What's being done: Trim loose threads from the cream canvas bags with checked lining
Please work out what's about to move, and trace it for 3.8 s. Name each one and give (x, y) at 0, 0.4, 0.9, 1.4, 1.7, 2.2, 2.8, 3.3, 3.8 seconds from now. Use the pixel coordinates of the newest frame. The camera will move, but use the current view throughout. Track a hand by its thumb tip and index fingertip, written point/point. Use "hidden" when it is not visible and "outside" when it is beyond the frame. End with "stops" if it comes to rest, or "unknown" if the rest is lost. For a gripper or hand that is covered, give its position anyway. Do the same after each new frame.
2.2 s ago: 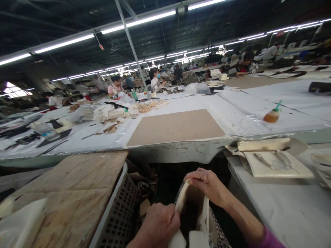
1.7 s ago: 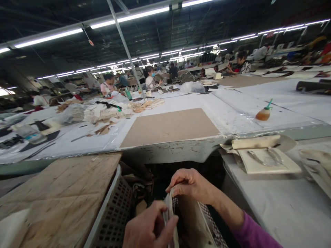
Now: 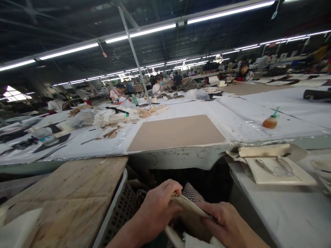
cream canvas bag: (191, 224) (196, 226) (202, 227) (197, 220) (197, 218) (199, 224) (189, 227) (189, 230) (190, 214)
left hand: (175, 205)/(179, 199) (181, 197)/(181, 201) (186, 197)/(186, 205) (185, 191)/(186, 200) (185, 190)/(186, 200) (188, 197)/(185, 199) (184, 202)/(183, 207) (186, 202)/(187, 209) (175, 204)/(186, 204)
right hand: (206, 220)/(190, 217) (207, 221)/(191, 210) (208, 219)/(203, 209) (206, 217)/(199, 212) (209, 212)/(202, 216) (209, 215)/(207, 224) (194, 207)/(189, 211) (193, 207)/(191, 215) (191, 212)/(191, 209)

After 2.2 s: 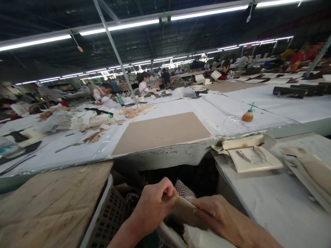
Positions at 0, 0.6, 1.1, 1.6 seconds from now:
cream canvas bag: (184, 224) (174, 228) (174, 231) (176, 214)
left hand: (173, 198)/(169, 201) (170, 203)/(169, 208) (172, 203)/(172, 210) (161, 207)/(172, 205)
right hand: (193, 213)/(192, 222) (179, 207)/(175, 211) (179, 207)/(177, 216) (178, 212)/(178, 209)

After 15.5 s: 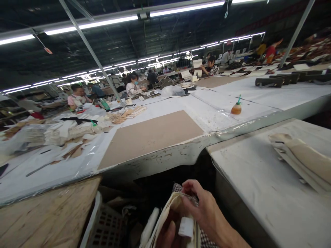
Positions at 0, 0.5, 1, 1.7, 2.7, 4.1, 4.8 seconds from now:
cream canvas bag: (175, 224) (165, 236) outside outside (175, 242) (164, 234) (165, 226)
right hand: (184, 196)/(182, 190) (175, 193)/(165, 190) (186, 208)/(179, 200) (182, 210)/(174, 209) (182, 212)/(174, 215) (160, 207)/(158, 203) (173, 203)/(168, 200)

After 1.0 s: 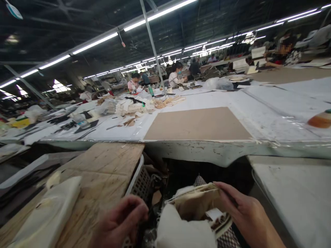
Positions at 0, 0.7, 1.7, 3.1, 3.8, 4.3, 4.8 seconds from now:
cream canvas bag: (191, 217) (192, 211) (205, 212) (196, 202) (197, 197) (203, 201) (203, 205)
left hand: (148, 206)/(149, 215) (181, 194)/(181, 200) (204, 188)/(202, 194) (181, 198)/(179, 202) (199, 181)/(198, 186) (201, 175)/(201, 182) (202, 169)/(198, 174)
right hand: (220, 194)/(212, 185) (216, 193)/(206, 189) (216, 194)/(207, 193) (196, 181)/(195, 178) (207, 185)/(202, 180) (208, 177)/(206, 175) (221, 232)/outside

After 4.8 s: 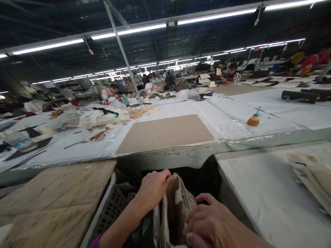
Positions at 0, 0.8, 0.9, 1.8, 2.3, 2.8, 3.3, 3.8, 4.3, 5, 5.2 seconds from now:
cream canvas bag: (173, 214) (172, 213) (171, 213) (166, 215) (171, 215) (175, 214) (177, 214) (176, 211) (177, 209) (178, 211) (178, 213)
left hand: (173, 176)/(170, 183) (156, 198)/(162, 192) (158, 197)/(161, 192) (157, 194)/(161, 191) (170, 195)/(168, 201) (173, 187)/(172, 196) (172, 184)/(173, 191) (173, 186)/(172, 193) (173, 184)/(172, 191) (175, 183)/(172, 191) (175, 184)/(171, 185)
right hand: (187, 235)/outside (194, 211)/(187, 200) (192, 212)/(186, 200) (183, 206)/(180, 210) (187, 203)/(183, 207) (190, 206)/(189, 205) (189, 204)/(189, 203) (189, 201)/(190, 203) (191, 196)/(189, 200) (188, 193)/(191, 202) (188, 193)/(190, 195)

